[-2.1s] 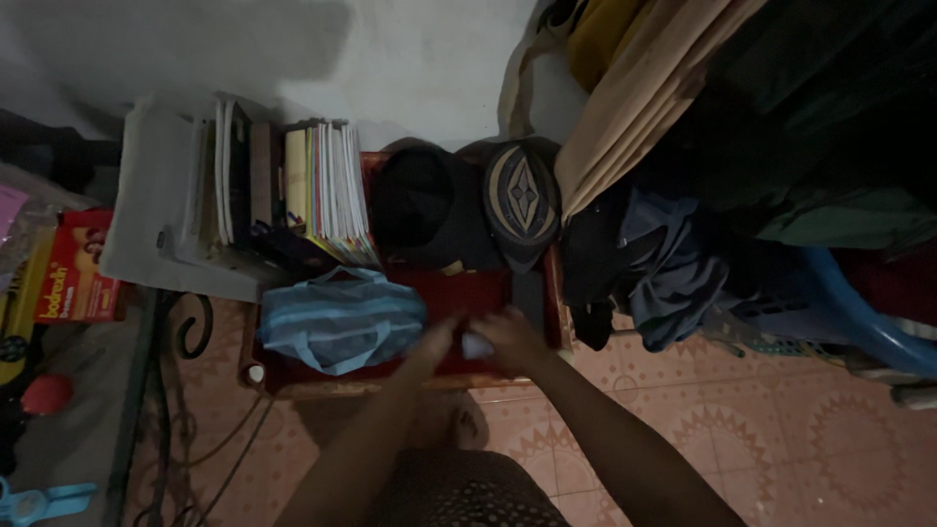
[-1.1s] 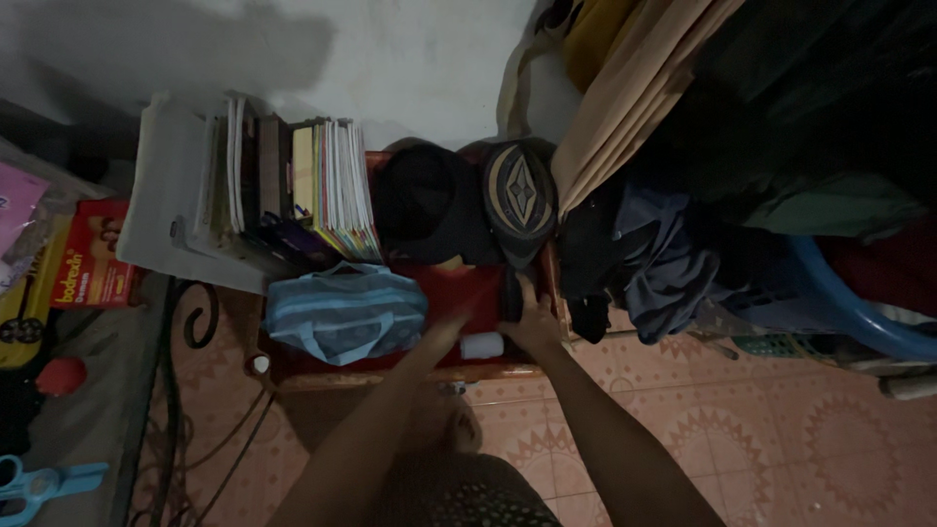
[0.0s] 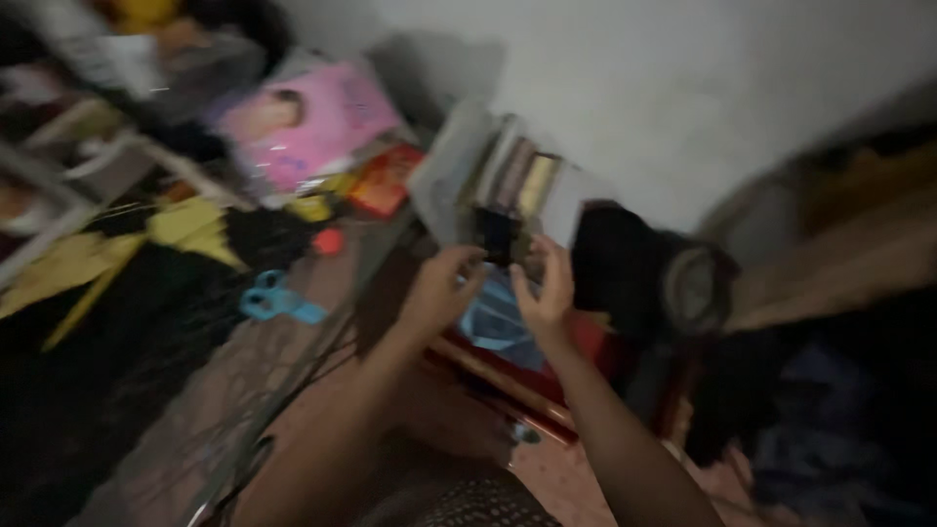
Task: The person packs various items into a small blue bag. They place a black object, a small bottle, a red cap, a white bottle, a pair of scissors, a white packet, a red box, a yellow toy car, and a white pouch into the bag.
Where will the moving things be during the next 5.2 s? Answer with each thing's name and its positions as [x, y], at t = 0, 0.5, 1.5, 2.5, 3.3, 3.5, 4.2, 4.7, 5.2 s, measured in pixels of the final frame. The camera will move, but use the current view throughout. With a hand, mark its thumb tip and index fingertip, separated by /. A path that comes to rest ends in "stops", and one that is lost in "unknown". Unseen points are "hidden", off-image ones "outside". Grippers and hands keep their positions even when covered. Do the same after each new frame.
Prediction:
blue scissors: [278, 302] [295, 325] [487, 275] [362, 223] [255, 281] [246, 279] hidden hidden hidden
pink cotton packet: [307, 123] [307, 123] [307, 123] [307, 123] [326, 136] [327, 131] [206, 307] [99, 324] [99, 324]
white printed plastic pouch: hidden hidden hidden hidden hidden [117, 91] [117, 91] [239, 105] [119, 41]
left hand: [482, 274]/[479, 258] [258, 306]/[244, 295] [422, 291]/[421, 277] [344, 237]/[335, 225] [250, 284]/[227, 270] [242, 265]/[217, 246] [281, 314]/[245, 254] [267, 220]/[239, 177] [269, 184]/[244, 149]
right hand: [514, 264]/[533, 236] [295, 343]/[298, 316] [508, 297]/[506, 288] [379, 264]/[386, 248] [374, 155]/[375, 172] [383, 146]/[380, 143] [336, 214]/[337, 222] [359, 94]/[371, 103] [373, 46]/[369, 51]

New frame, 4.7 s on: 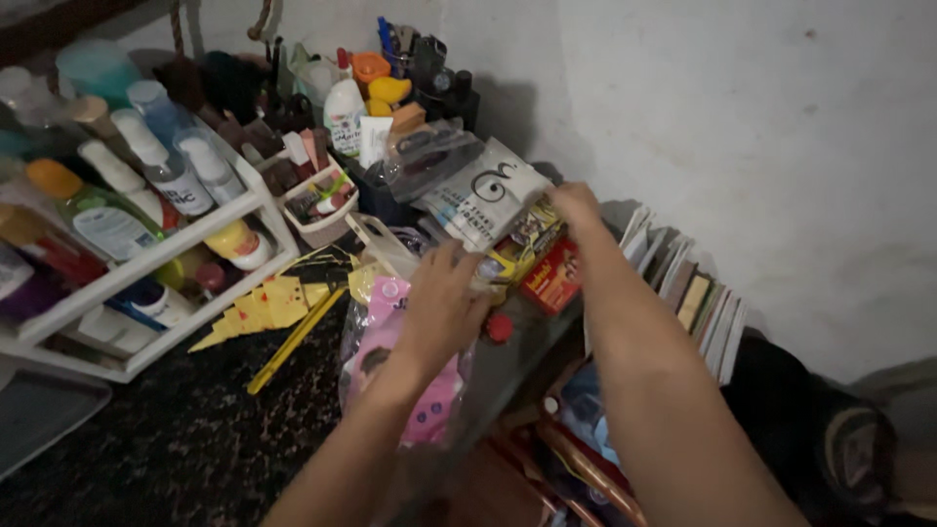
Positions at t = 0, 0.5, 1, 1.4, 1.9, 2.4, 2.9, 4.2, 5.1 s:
white printed plastic pouch: [488, 192] [515, 169] [690, 352] [827, 485] [694, 417] [554, 321] [552, 307] [536, 392] [533, 442]
red medicine box: [555, 275] [555, 275] [555, 275] [555, 275] [555, 275] [554, 269] [556, 268] [542, 260] [539, 284]
left hand: [485, 292]/[479, 252] [497, 263]/[489, 231] [633, 251]/[629, 213] [660, 324]/[652, 320] [525, 288]/[536, 279] [453, 274]/[464, 256] [472, 277]/[486, 253] [473, 288]/[470, 278] [487, 322]/[485, 292]
right hand: [547, 189]/[552, 197] [589, 160]/[582, 162] [705, 227]/[703, 234] [724, 317]/[724, 323] [654, 302]/[645, 310] [550, 271]/[575, 247] [574, 250]/[581, 245] [588, 259]/[562, 213] [584, 283]/[576, 242]

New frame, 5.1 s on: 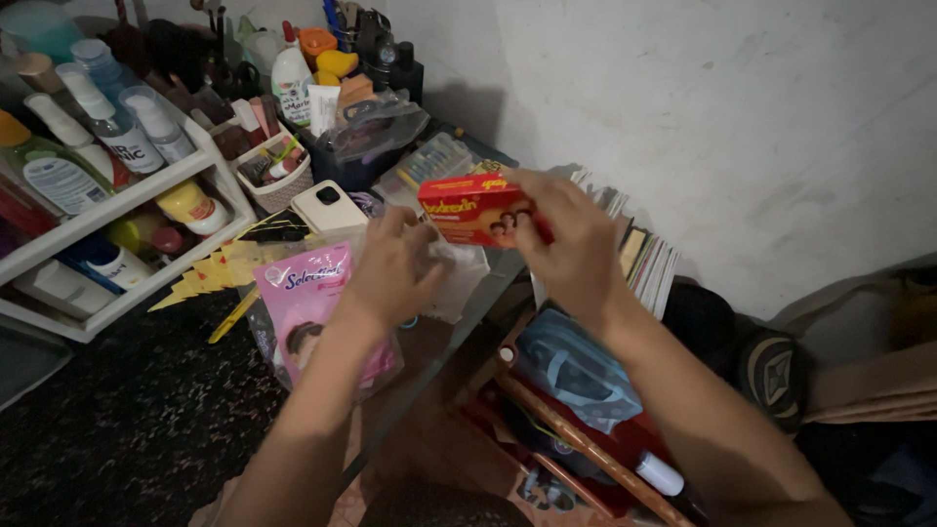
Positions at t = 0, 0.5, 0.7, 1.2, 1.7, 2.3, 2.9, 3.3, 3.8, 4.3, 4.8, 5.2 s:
white printed plastic pouch: [454, 281] [445, 286] [449, 284] [449, 281] [442, 298] [504, 182] [468, 206] [468, 200] [466, 198] [481, 194] [488, 194] [486, 187]
red medicine box: [480, 211] [469, 237] [460, 239] [455, 246] [456, 275] [541, 170] [508, 283] [503, 275] [507, 261] [506, 246] [511, 244] [506, 231]
left hand: [441, 264]/[438, 236] [438, 293]/[428, 244] [446, 283]/[423, 235] [435, 279]/[428, 240] [424, 278]/[422, 264] [483, 135]/[481, 131] [474, 267]/[479, 249] [470, 247]/[471, 238] [479, 253]/[495, 235] [489, 246]/[476, 208] [480, 252]/[470, 213] [483, 253]/[485, 239]
right hand: [521, 209]/[510, 169] [510, 233]/[481, 196] [493, 237]/[457, 201] [471, 246]/[432, 222] [489, 276]/[466, 246] [567, 204]/[570, 163] [504, 331]/[506, 292] [509, 310]/[507, 279] [506, 277]/[508, 252] [513, 265]/[526, 265] [518, 263]/[531, 267] [515, 248]/[530, 260]

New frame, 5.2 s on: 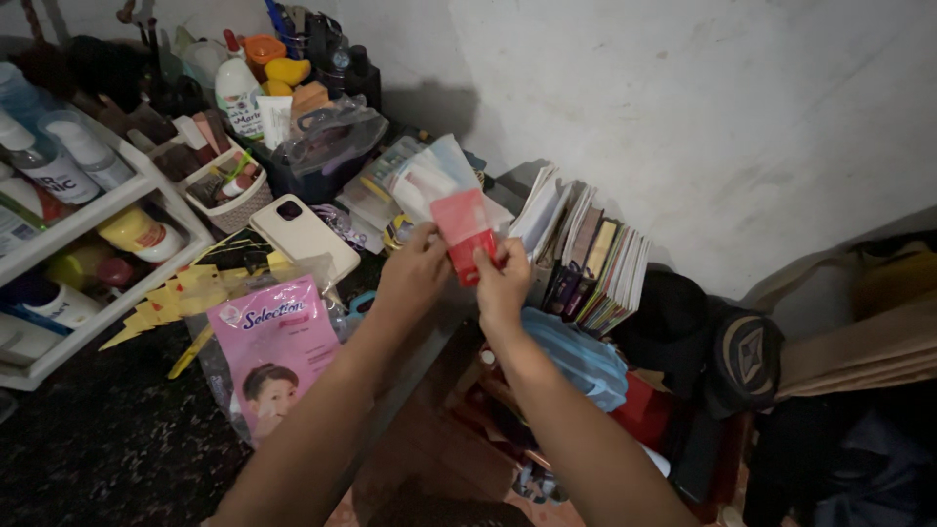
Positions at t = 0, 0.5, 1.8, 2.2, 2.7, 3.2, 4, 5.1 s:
white printed plastic pouch: [444, 190] [430, 182] [519, 199] [619, 233] [700, 294] [748, 332] [724, 405] [661, 419]
red medicine box: [467, 234] [474, 233] [571, 252] [661, 290] [729, 342] [774, 353] hidden hidden
left hand: [446, 259]/[446, 244] [466, 227]/[458, 215] [512, 206]/[505, 186] [606, 249]/[613, 235] [720, 339]/[678, 312] [740, 358]/[747, 351] [795, 387]/[801, 386] [710, 341]/[700, 345]
right hand: [479, 249]/[496, 261] [479, 236]/[502, 232] [586, 273]/[606, 276] [682, 308]/[707, 302] [768, 362]/[765, 372] [811, 378]/[807, 369] [794, 418]/[798, 417] [721, 392]/[732, 401]

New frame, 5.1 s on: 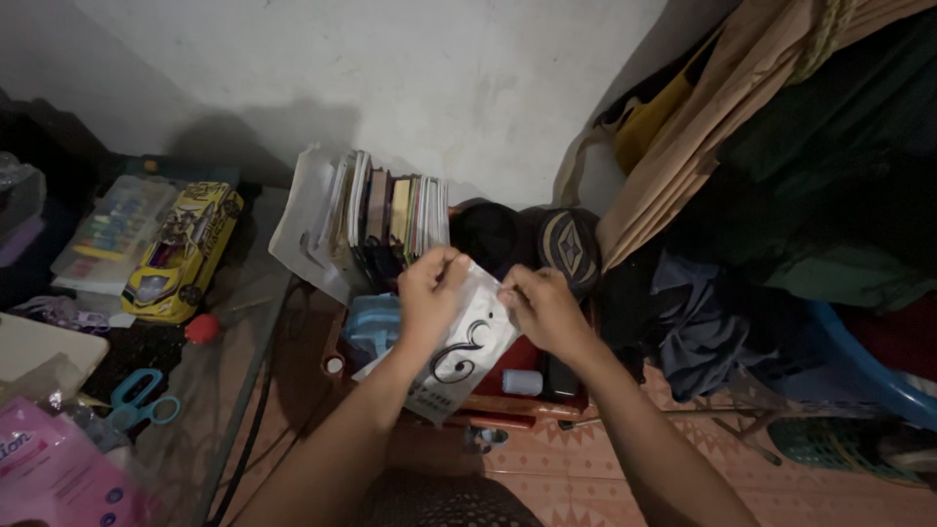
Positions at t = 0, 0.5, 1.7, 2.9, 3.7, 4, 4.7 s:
white printed plastic pouch: [461, 344] [485, 355] [498, 286] [435, 311] [375, 307] [400, 299] [400, 299]
small blue mesh bag: [376, 331] [376, 331] [420, 340] [426, 360] [418, 355] stops
cream phone case: [47, 360] [47, 360] [47, 360] [47, 360] [47, 360] [47, 360] [19, 373]
left hand: [466, 257]/[465, 264] [487, 282]/[484, 282] [405, 376]/[406, 320] [403, 369]/[407, 314] [302, 299]/[285, 281] [184, 301]/[125, 287] [64, 344]/[28, 367]
right hand: [497, 294]/[509, 296] [490, 286]/[495, 280] [508, 283]/[513, 253] [473, 321]/[474, 319] [376, 296]/[382, 296] [202, 289]/[225, 267] [125, 309]/[130, 293]

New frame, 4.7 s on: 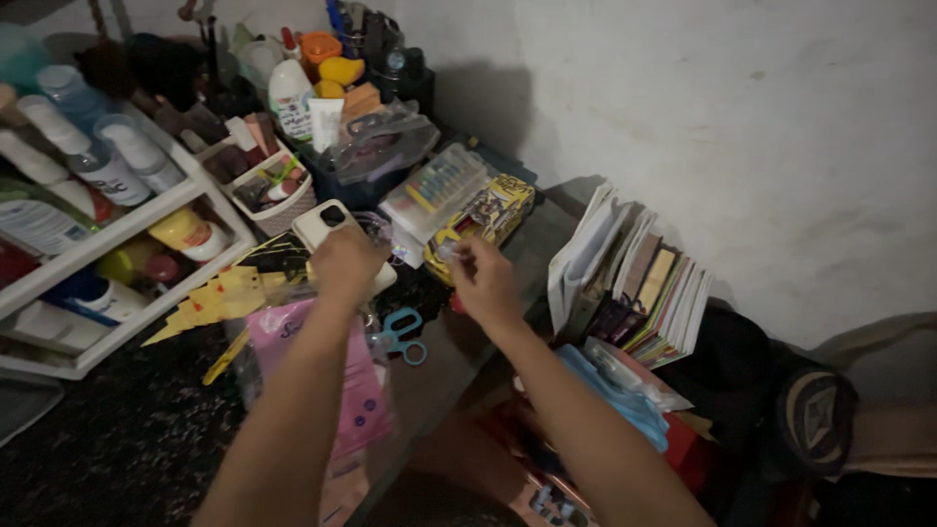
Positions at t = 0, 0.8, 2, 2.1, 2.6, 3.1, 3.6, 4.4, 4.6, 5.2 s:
white printed plastic pouch: [637, 373] [637, 373] [637, 373] [637, 373] [637, 373] [637, 373] [653, 400] [659, 395] [677, 394] [669, 383]
yellow car-shaped tin: [483, 222] [481, 223] [514, 206] [509, 206] [602, 219] [838, 445] outside outside [766, 523] [746, 508]
clear plastic crayon case: [435, 190] [435, 190] [464, 184] [464, 180] [554, 199] [781, 408] [727, 504] [710, 519] [712, 516] [698, 495]
left hand: [387, 248]/[359, 249] [383, 235]/[367, 242] [467, 224]/[434, 181] [464, 210]/[441, 187] [550, 257]/[548, 230] [730, 481]/[755, 421] [638, 406]/[645, 395] [634, 377]/[648, 376] [644, 374]/[673, 372] [635, 362]/[650, 360]
right hand: [450, 257]/[459, 246] [481, 228]/[483, 234] [530, 219]/[527, 227] [527, 220]/[522, 225] [615, 238]/[602, 227] [838, 469]/[795, 448] outside/[781, 525] outside/[760, 499] outside/[761, 496] outside/[741, 474]

